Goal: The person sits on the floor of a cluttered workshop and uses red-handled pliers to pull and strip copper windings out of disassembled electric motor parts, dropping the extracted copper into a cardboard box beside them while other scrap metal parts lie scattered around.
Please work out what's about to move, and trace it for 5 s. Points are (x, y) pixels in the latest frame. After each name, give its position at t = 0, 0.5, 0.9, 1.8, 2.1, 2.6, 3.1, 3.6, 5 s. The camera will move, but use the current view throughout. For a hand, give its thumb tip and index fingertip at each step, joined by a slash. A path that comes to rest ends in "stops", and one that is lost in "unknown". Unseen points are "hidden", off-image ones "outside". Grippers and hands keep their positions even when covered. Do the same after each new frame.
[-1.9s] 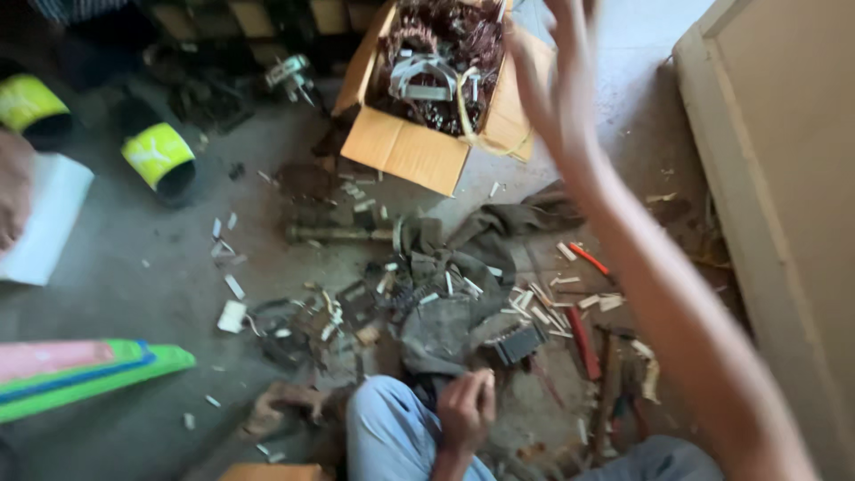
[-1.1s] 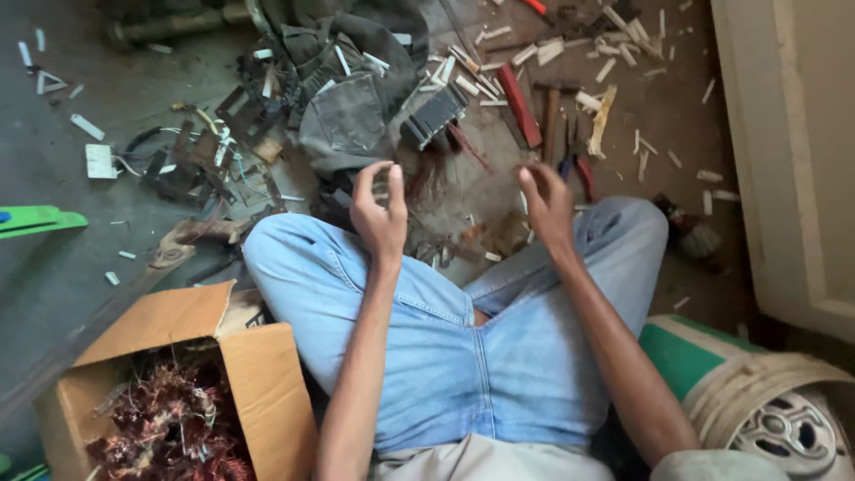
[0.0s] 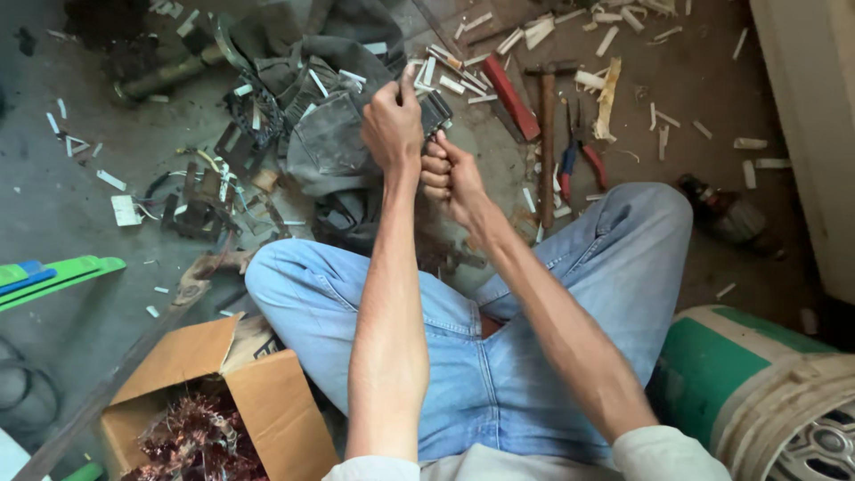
grey motor stator with copper windings: (433, 114) (435, 117) (421, 123) (443, 140) (441, 140) (423, 166) (440, 181) (448, 194) (442, 213)
left hand: (411, 61)/(409, 96) (414, 52)/(406, 91) (403, 30)/(384, 69) (431, 81)/(424, 109) (423, 72)/(416, 100) (353, 129)/(401, 136) (392, 158)/(424, 170) (424, 168)/(426, 184) (412, 173)/(411, 203)
right hand: (425, 102)/(426, 136) (421, 98)/(422, 138) (471, 117)/(453, 122) (427, 174)/(429, 202) (418, 168)/(432, 202) (427, 170)/(442, 195) (423, 194)/(438, 220) (441, 226)/(457, 259) (421, 240)/(438, 270)

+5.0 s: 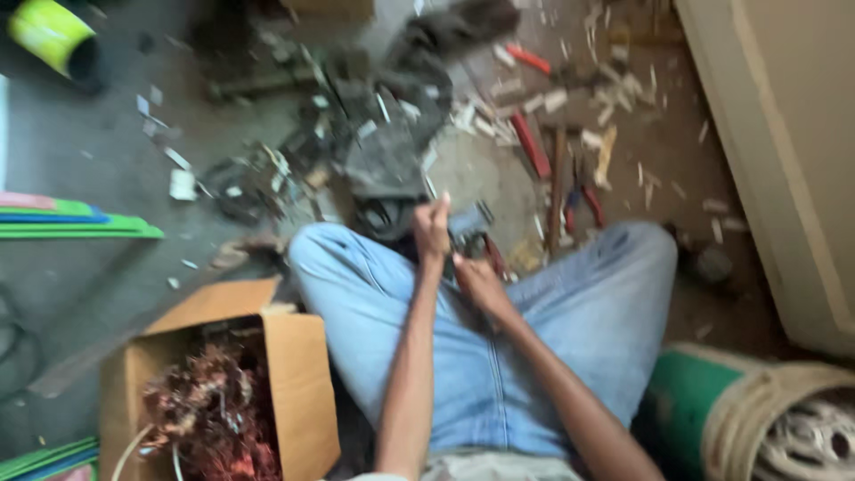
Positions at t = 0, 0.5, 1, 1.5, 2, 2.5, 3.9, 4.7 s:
red and blue needle-nose pliers: (580, 196) (580, 196) (580, 196) (580, 196) (580, 196) (580, 196) (575, 194) (602, 163)
left hand: (447, 186)/(439, 214) (448, 186)/(447, 210) (444, 183)/(449, 197) (435, 187)/(441, 202) (430, 189)/(439, 206) (426, 191)/(436, 205) (447, 182)/(454, 191) (446, 183)/(454, 194)
right hand: (446, 243)/(456, 275) (440, 251)/(440, 259) (432, 251)/(438, 262) (445, 265)/(448, 249) (488, 264)/(476, 233) (497, 273)/(505, 210) (542, 207)/(566, 196) (601, 171)/(597, 168)

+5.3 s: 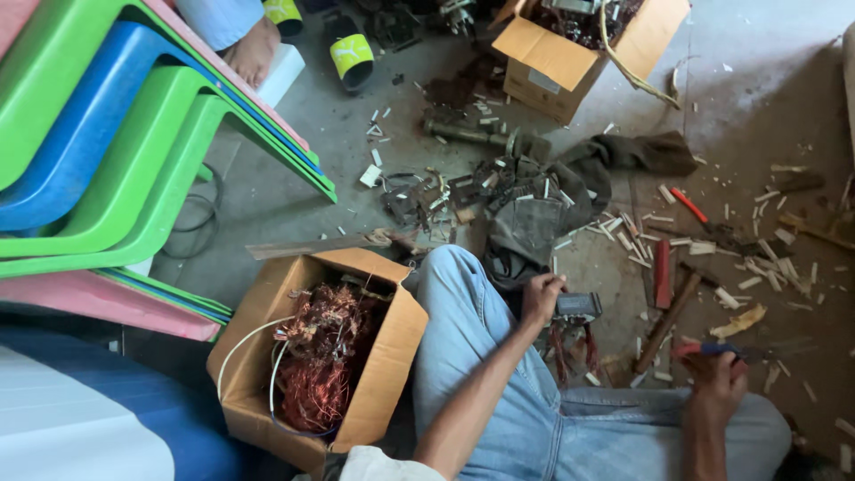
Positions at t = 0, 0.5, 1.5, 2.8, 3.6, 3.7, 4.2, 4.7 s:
grey motor stator with copper windings: (577, 307) (574, 310) (587, 311) (570, 294) (568, 295) (565, 295) (580, 298) (585, 292)
red and blue needle-nose pliers: (728, 351) (573, 393) (560, 366) (552, 355) (553, 357) (556, 371) (555, 377) (615, 409)
left hand: (571, 267)/(570, 280) (563, 268)/(553, 294) (571, 273)/(564, 304) (550, 268)/(548, 290) (540, 263)/(546, 290) (536, 262)/(544, 290) (548, 263)/(563, 293) (572, 275)/(569, 293)
right hand: (730, 345)/(711, 337) (607, 394)/(586, 389) (568, 356)/(549, 366) (539, 372)/(542, 370) (545, 383)/(544, 377) (538, 386)/(542, 380) (545, 405)/(531, 377) (604, 433)/(588, 390)

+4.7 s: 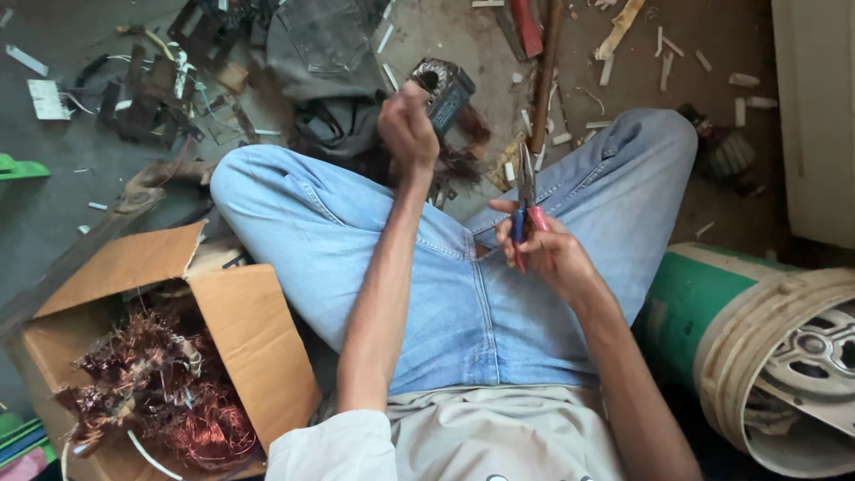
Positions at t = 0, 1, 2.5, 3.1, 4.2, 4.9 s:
grey motor stator with copper windings: (442, 92) (437, 94) (304, 6) (321, 38) (325, 51) (354, 16)
red and blue needle-nose pliers: (526, 211) (525, 208) (518, 198) hidden (537, 98) (523, 114)
left hand: (415, 82)/(427, 103) (463, 118)/(427, 102) (317, 34)/outside (352, 74)/outside (380, 70)/outside outside
right hand: (525, 246)/(495, 204) (520, 234)/(499, 202) (508, 203)/(504, 184) (493, 109)/(495, 98) (508, 60)/(509, 59) outside

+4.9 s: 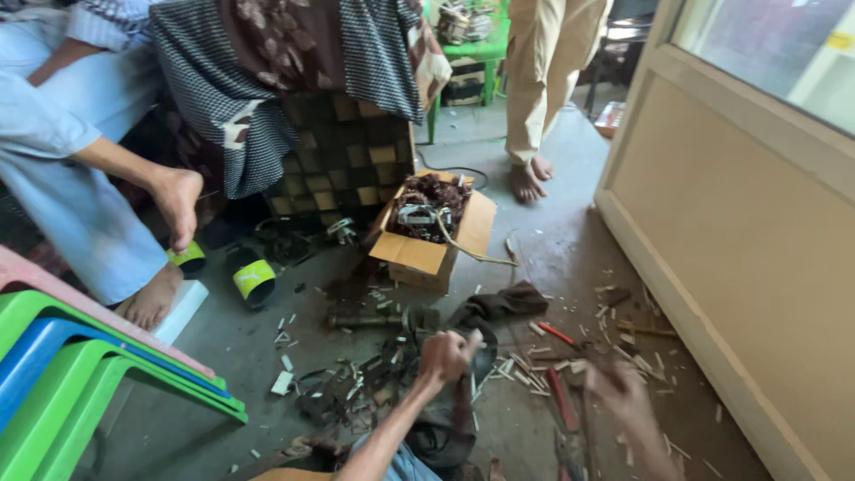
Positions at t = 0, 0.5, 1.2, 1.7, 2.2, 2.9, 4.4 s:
grey motor stator with copper windings: (462, 381) (450, 415) (479, 403) (485, 412) (491, 411) (485, 410) (470, 398)
large red-handled pliers: hidden hidden outside outside outside (480, 468) outside
bundle of copper wire: hidden hidden (500, 451) (502, 462) (498, 459) (475, 432) outside
left hand: (480, 340)/(460, 348) (440, 379)/(434, 363) (460, 389)/(466, 406) (471, 401)/(465, 421) (478, 402)/(471, 421) (462, 393)/(458, 414) (446, 375)/(444, 402)

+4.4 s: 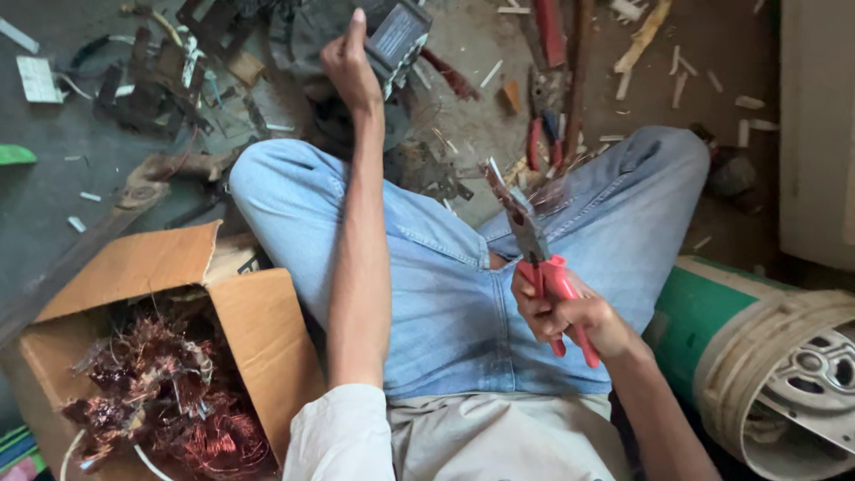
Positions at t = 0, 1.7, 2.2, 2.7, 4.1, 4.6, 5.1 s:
grey motor stator with copper windings: (397, 37) (433, 53) (432, 52) (437, 52) (443, 59) (444, 70) (429, 52)
large red-handled pliers: (542, 267) hidden outside outside hidden hidden hidden
bundle of copper wire: (524, 195) hidden outside hidden hidden hidden hidden
left hand: (349, 1)/(355, 50) (361, 37)/(398, 38) (361, 39)/(400, 39) (367, 43)/(403, 42) (377, 51)/(410, 52) (381, 57)/(412, 60) (373, 25)/(398, 33)

